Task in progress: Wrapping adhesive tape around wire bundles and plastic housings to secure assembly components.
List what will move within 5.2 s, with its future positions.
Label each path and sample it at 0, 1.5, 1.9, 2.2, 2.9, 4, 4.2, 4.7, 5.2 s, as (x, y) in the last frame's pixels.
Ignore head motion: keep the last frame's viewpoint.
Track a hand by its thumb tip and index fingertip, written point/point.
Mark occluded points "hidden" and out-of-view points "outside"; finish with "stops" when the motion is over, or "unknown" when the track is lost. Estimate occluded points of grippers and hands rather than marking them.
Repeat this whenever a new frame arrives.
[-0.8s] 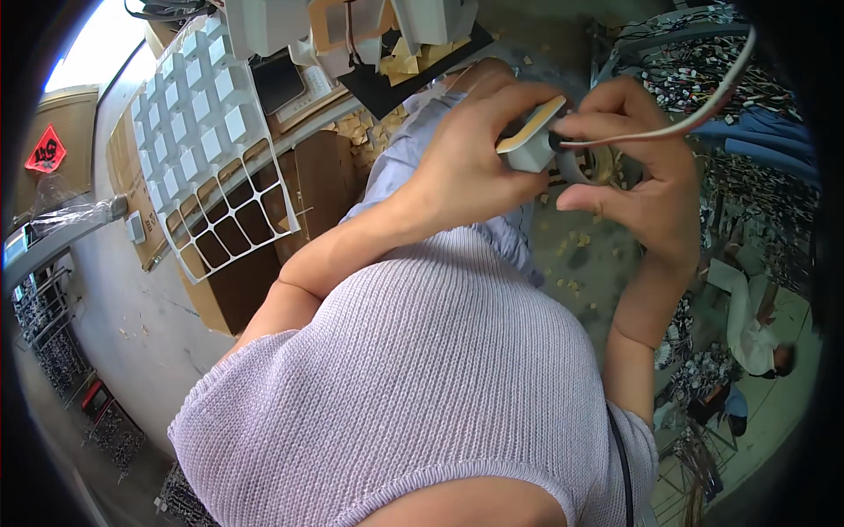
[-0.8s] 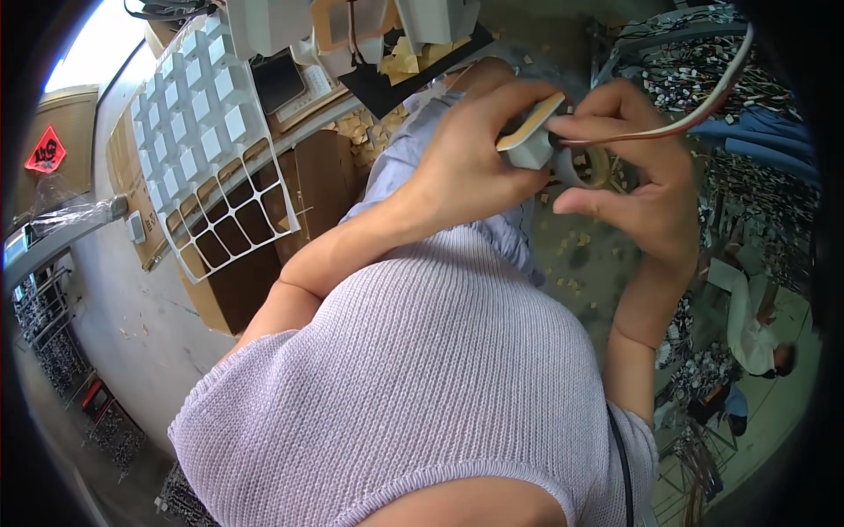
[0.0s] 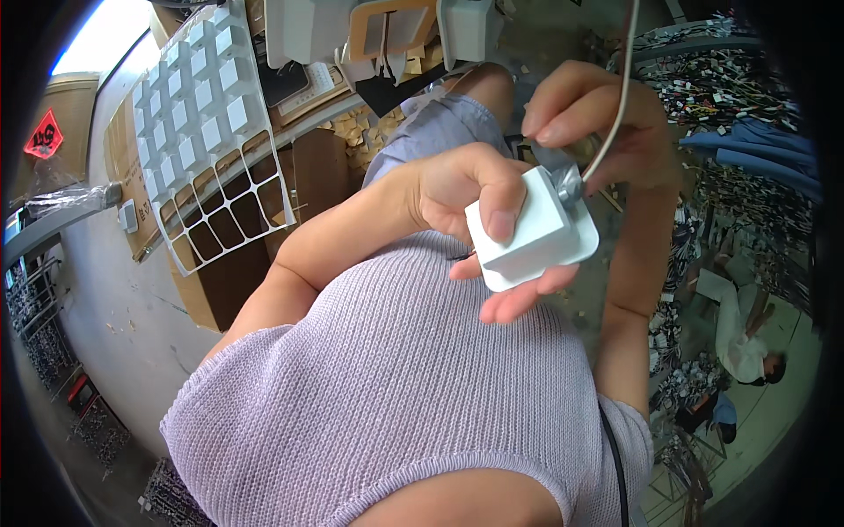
white plastic housing with wire: (530, 229) (525, 227) (520, 159) (533, 136) (510, 130) (499, 156) (474, 140) (445, 171) (314, 192)
roll of gray adhesive tape: (554, 142) (549, 149) (543, 116) (538, 94) (541, 75) hidden hidden hidden hidden
left hand: (497, 215)/(545, 294) (502, 205)/(547, 283) (520, 170)/(555, 198) (539, 177)/(540, 159) (525, 177)/(529, 168) (505, 194)/(506, 162) (477, 173)/(481, 144) (443, 198)/(461, 141) (320, 181)/(316, 150)
right hand: (591, 194)/(552, 141) (583, 210)/(534, 129) (606, 163)/(583, 126) (613, 139)/(591, 89) (591, 165)/(566, 131) (511, 111)/(525, 88) (512, 151)/(518, 131) (497, 182)/(505, 185) (625, 232)/(610, 239)

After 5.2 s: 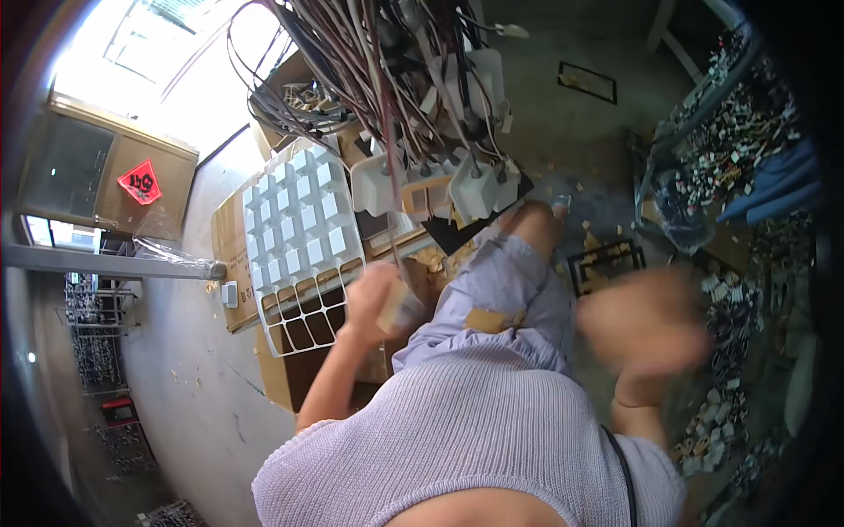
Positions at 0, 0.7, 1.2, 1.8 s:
white plastic housing with wire harness: hidden (605, 116) (603, 182) (558, 225)
left hand: (404, 303)/(402, 279) (528, 199)/(530, 147) (621, 198)/(628, 136) (544, 166)/(562, 177)
right hand: (619, 330)/(612, 338) (597, 163)/(594, 148) (662, 199)/(627, 209) (591, 217)/(574, 230)

